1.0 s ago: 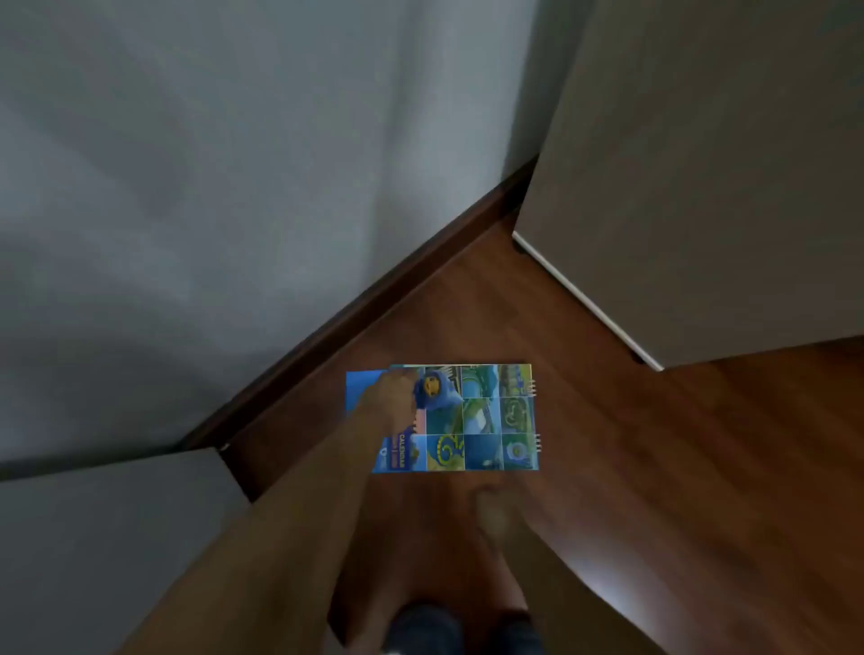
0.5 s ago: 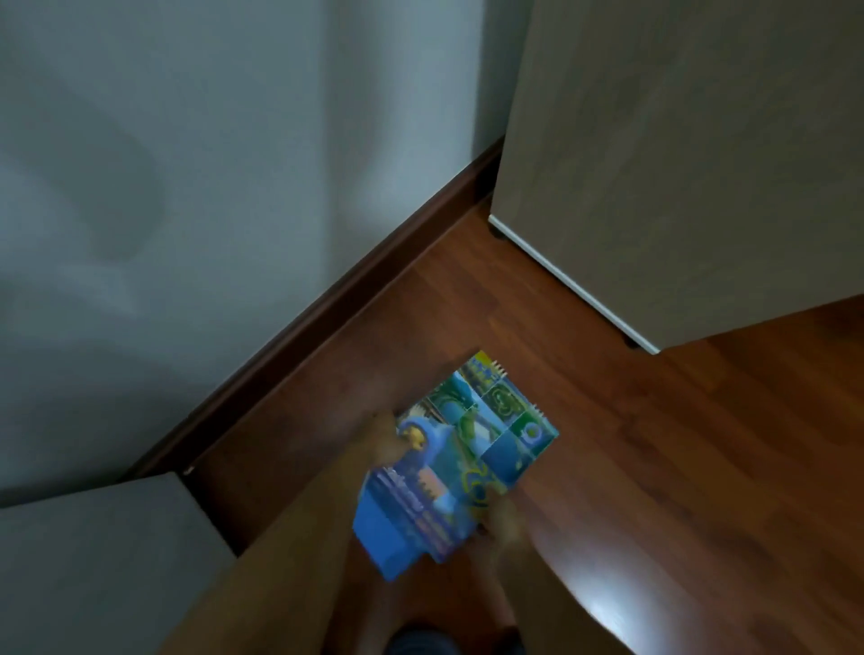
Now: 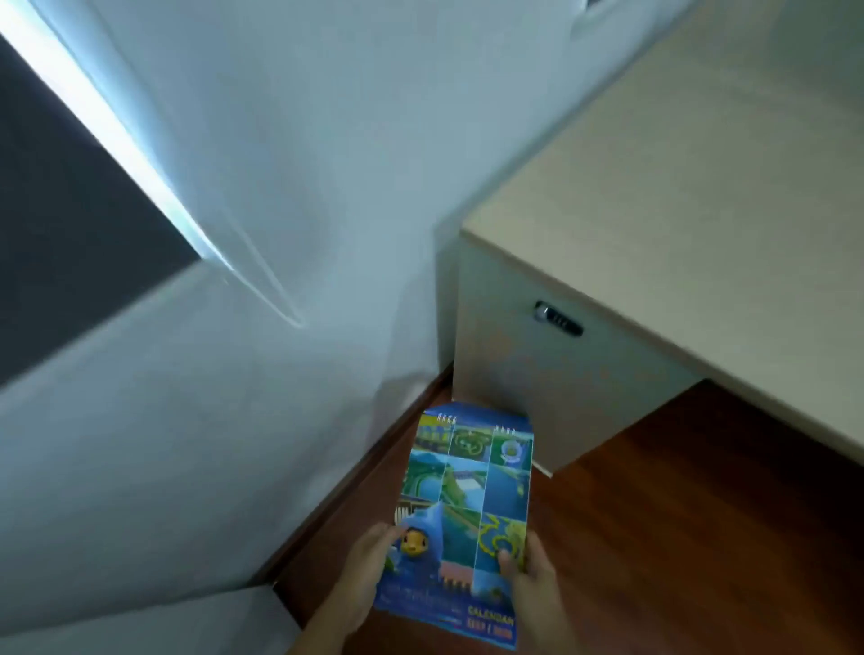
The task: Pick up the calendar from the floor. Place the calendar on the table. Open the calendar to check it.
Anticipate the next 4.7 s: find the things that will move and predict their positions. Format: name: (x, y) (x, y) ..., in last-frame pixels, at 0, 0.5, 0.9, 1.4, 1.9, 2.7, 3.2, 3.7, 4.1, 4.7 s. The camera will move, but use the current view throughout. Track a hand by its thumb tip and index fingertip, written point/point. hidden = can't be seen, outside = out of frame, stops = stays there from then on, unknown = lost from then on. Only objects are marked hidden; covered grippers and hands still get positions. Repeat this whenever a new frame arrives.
blue spiral-bound desk calendar: (462, 524) (802, 248) hidden outside outside outside outside outside outside outside
left hand: (402, 533)/(403, 545) (567, 228)/(608, 224) unknown
right hand: (497, 553)/(494, 530) outside unknown

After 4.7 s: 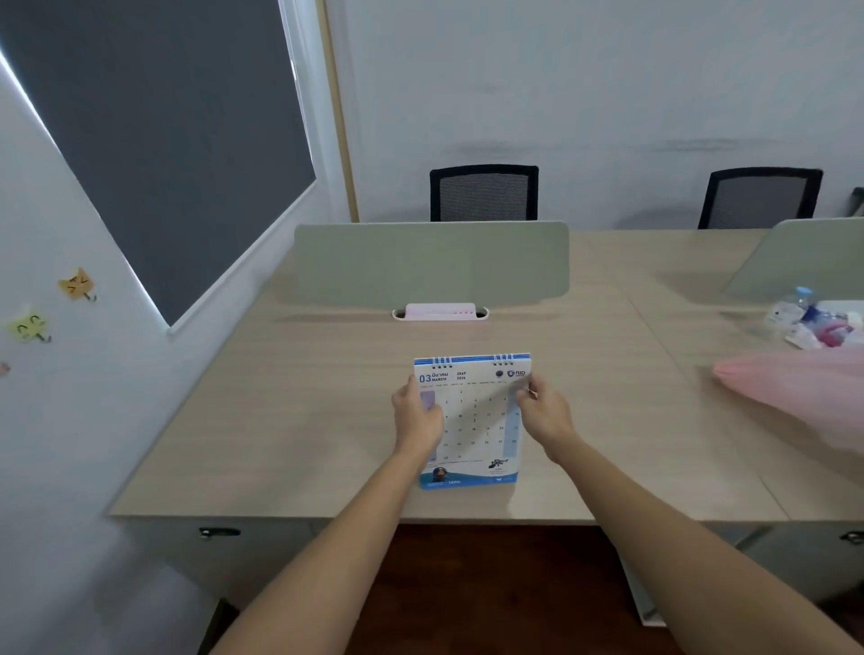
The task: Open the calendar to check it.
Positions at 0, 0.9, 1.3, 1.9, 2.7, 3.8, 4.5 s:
blue spiral-bound desk calendar: (471, 421) (483, 423) (478, 401) (476, 408) (476, 408) (471, 434) (475, 407)
left hand: (432, 408)/(434, 384) (409, 377)/(412, 369) (422, 309)/(427, 317) (414, 308)/(421, 311) (414, 280)/(437, 289) (421, 386)/(444, 390) (418, 371)/(446, 372)
right hand: (527, 395)/(511, 384) (545, 367)/(529, 369) (542, 276)/(530, 303) (551, 267)/(549, 261) (556, 276)/(540, 255) (532, 425)/(516, 402) (529, 402)/(510, 374)

